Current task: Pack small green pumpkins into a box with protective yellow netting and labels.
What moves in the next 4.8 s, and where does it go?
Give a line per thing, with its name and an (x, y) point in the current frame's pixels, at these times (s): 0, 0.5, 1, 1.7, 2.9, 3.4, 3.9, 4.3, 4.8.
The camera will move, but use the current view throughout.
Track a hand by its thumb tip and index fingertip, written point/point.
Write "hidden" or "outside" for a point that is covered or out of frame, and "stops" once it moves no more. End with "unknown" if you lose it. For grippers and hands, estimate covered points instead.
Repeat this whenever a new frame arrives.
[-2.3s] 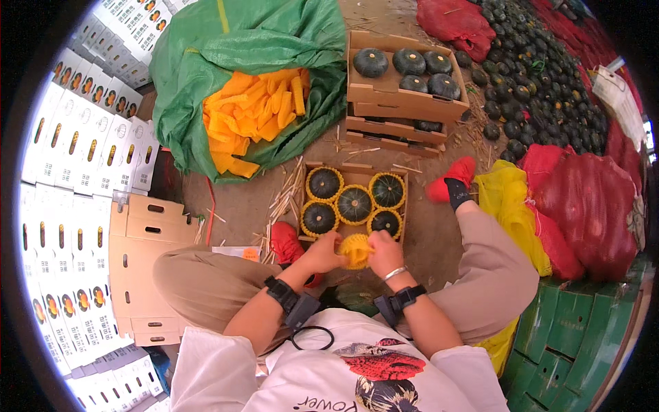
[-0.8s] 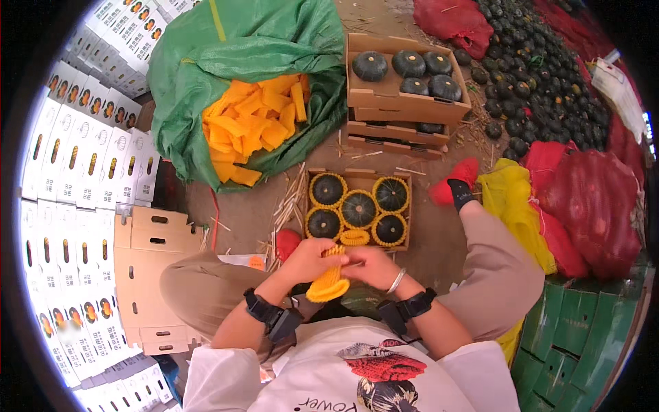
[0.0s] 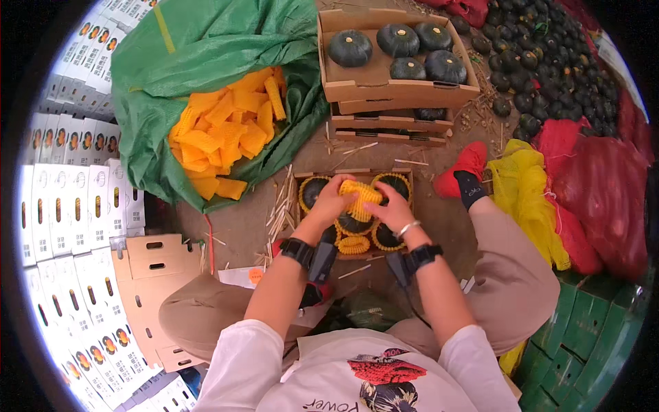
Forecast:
yellow foam net: (360, 199) (360, 182) (349, 180) stops
blank white backing paper: hidden hidden hidden (232, 345) (228, 385) (278, 411) (270, 410) hidden hidden
sticker sheet: hidden hidden hidden (261, 279) (261, 279) (261, 279) (264, 279) (158, 339) (243, 265)
orange label sticker: hidden hidden hidden (262, 317) (262, 317) (262, 317) (265, 315) (172, 371) (244, 337)
orange label sticker: hidden hidden hidden (275, 322) (275, 322) (275, 322) (278, 318) (279, 322) (283, 334)
orange label sticker: hidden hidden hidden (273, 302) (273, 302) (273, 302) (276, 298) (275, 293) (270, 277)
orange label sticker: hidden hidden hidden (271, 281) (271, 281) (271, 281) (273, 278) (269, 267) (257, 233)
orange label sticker: hidden hidden hidden hidden (276, 245) (276, 245) (278, 249) (273, 229) (262, 178)
left hand: (359, 198)/(355, 185) (348, 187)/(350, 180) (268, 220)/(269, 204) (254, 340)/(238, 338) (226, 378)/(225, 378) (280, 399)/(282, 402) (258, 313)/(241, 313) (173, 362)/(161, 347) (226, 352)/(227, 325)
right hand: (362, 215)/(365, 203) (373, 184)/(371, 180) (347, 202)/(350, 190) (392, 222)/(394, 227) (385, 226)/(386, 225) (397, 223)/(398, 222) (394, 233)/(394, 230) (306, 283)/(305, 263) (268, 290)/(267, 246)

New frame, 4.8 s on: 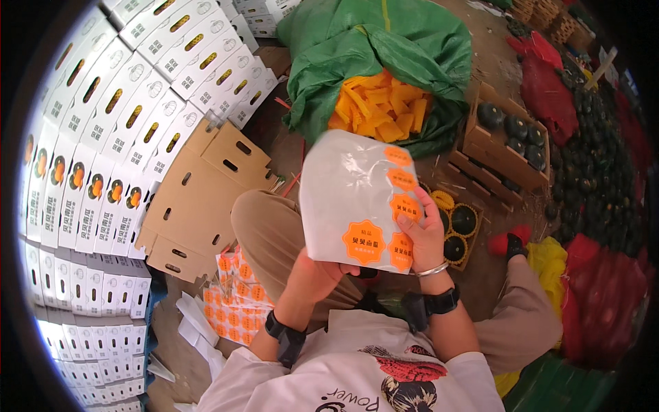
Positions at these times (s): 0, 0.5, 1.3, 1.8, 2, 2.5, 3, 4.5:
sticker sheet: (358, 201) (334, 214) (364, 211) (353, 198) (346, 205) (337, 213) (343, 215) (368, 199)
orange label sticker: (362, 241) (395, 215) (418, 196) stops
orange label sticker: (402, 252) (394, 241) (384, 228) (382, 214) (388, 217) (399, 223) (406, 227) (410, 220)
orange label sticker: (405, 209) (394, 215) (381, 222) (372, 209) (370, 208) (370, 217) (369, 225) (390, 214)
orange label sticker: (403, 179) (397, 183) (390, 188) (386, 174) (374, 175) (376, 185) (378, 196) (423, 188)
orange label sticker: (397, 156) (392, 169) (384, 190) (373, 177) (371, 181) (367, 193) (362, 204) hidden
left hand: (330, 247)/(344, 226) (360, 244)/(359, 241) (355, 227)/(354, 229) (346, 213)/(344, 213) (354, 225)/(357, 227) (365, 242)/(365, 238) (353, 231)/(354, 223) (341, 233)/(345, 211)
right hand: (398, 218)/(408, 191) (362, 259)/(368, 241) (412, 206)/(416, 202) (369, 234)/(381, 206) (372, 239)/(380, 212) (382, 252)/(378, 253) (399, 238)/(400, 234) (435, 223)/(434, 225)

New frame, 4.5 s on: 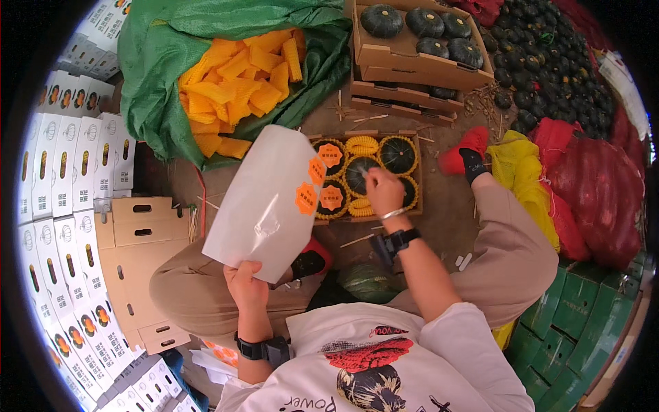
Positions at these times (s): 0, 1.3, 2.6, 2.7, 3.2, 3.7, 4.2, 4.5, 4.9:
sticker sheet: (268, 204) (256, 219) (338, 213) (338, 210) (346, 223) (345, 261) (328, 248) (332, 244) (332, 241)
orange label sticker: (306, 198) (368, 176) stops
orange label sticker: (317, 171) (289, 180) (407, 142) (401, 149) stops
orange label sticker: hidden (291, 149) (350, 159) (353, 158) (332, 168) (367, 178) (391, 186) (403, 190) (404, 186)
left hand: (256, 264)/(248, 237) (247, 270)/(230, 239) (315, 211)/(316, 205) (314, 211)/(316, 206) (319, 222)/(318, 189) (340, 226)/(348, 219) (312, 213)/(313, 206) (317, 211)/(318, 204) (315, 209)/(315, 203)
right hand: (365, 177)/(365, 178) (342, 178)/(313, 182) (405, 151)/(408, 154) (396, 158)/(401, 157) (376, 178)/(376, 158) (352, 223)/(351, 206) (413, 182)/(414, 179) (400, 200)/(400, 196) (389, 199)/(401, 174)

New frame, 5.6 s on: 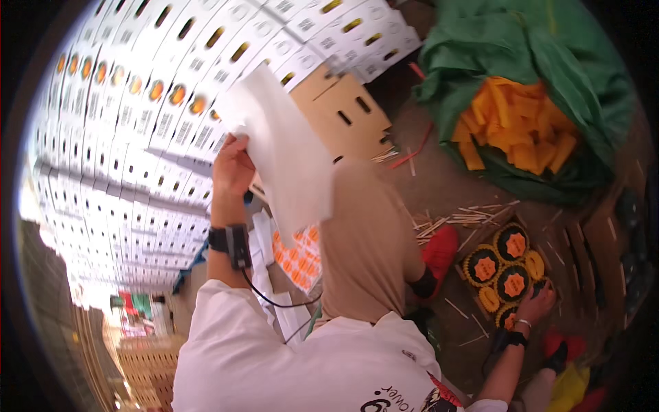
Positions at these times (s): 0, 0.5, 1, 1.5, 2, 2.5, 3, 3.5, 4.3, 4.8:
sticker sheet: (283, 149) (247, 283) (247, 283) (247, 283) (247, 283) hidden hidden hidden hidden hidden
printed cardboard box lid: (335, 118) (335, 118) (323, 148) (317, 148) (281, 146) hidden (531, 373) (557, 406) hidden outside
left hand: (249, 141)/(252, 123) (230, 259)/(220, 253) (379, 110)/(373, 118) (377, 103)/(371, 108) (295, 90)/(293, 102) (488, 292)/(499, 296) outside unknown
right hand: (535, 290)/(549, 281) (544, 300)/(560, 288) (514, 318)/(520, 314) (503, 308)/(509, 304) (503, 309)/(510, 306) unknown

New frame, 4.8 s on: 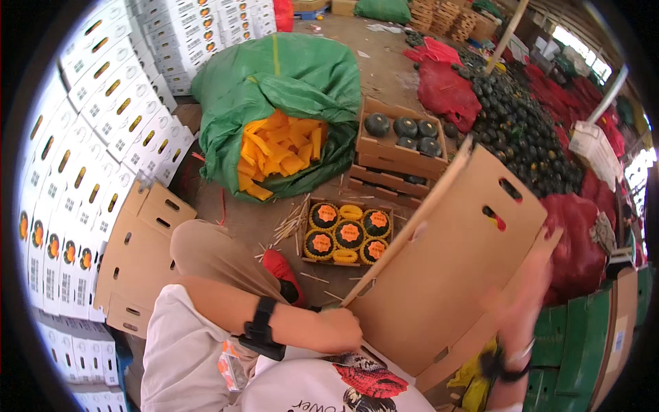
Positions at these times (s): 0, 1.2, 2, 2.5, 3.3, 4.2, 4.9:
printed cardboard box lid: (453, 268) (432, 249) (344, 204) (336, 232) (342, 238) (354, 242) hidden
open cardboard box of pumpkins: (403, 138) (403, 138) (403, 138) (403, 138) (403, 138) (409, 145) (354, 246)
small green pumpkin: (377, 125) (377, 125) (377, 125) (377, 125) (377, 125) (386, 129) (319, 255)
small green pumpkin: (405, 128) (405, 128) (405, 128) (405, 128) (405, 128) (415, 135) (359, 239)
left hand: (342, 346)/(343, 341) (396, 95)/(406, 83) (284, 169)/(287, 164) (290, 241)/(298, 250) (318, 233)/(299, 221) (338, 236)/(313, 223) (322, 154)/(321, 143)
right hand: (495, 286)/(528, 248) (518, 243)/(520, 235) (413, 243)/(394, 247) (378, 235)/(372, 239) (379, 244)/(374, 240) (422, 176)/(425, 172) (369, 277)/(362, 284)

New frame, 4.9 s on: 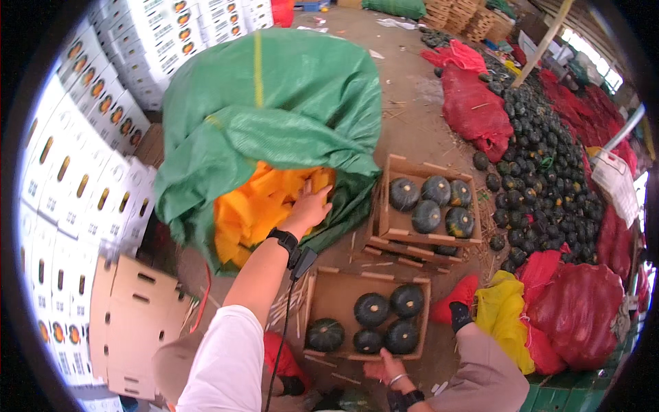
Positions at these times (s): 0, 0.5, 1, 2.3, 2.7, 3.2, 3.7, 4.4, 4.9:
small green pumpkin: (325, 335) (327, 336) (330, 337) (347, 358) (334, 328) stops
yellow foam net: (317, 185) (360, 349) (363, 383) (352, 362) (342, 349) (331, 331) stops
yellow foam net: hidden hidden hidden hidden hidden (258, 235) (331, 399) (342, 360) (300, 306)
left hand: (328, 205)/(326, 188) (352, 335)/(361, 315) (345, 374)/(342, 360) (347, 363)/(340, 329) (333, 332)/(339, 301) (251, 238)/(238, 210) (341, 384)/(354, 366) (338, 364)/(339, 355) (294, 312)/(294, 297)
right hand: (381, 352)/(372, 358) (384, 356)/(400, 332) (377, 372)/(381, 367) (363, 332)/(346, 331) (345, 318)/(344, 303) (339, 330)/(350, 301) (352, 390)/(353, 376) (367, 352)/(362, 345) (358, 318)/(362, 288)

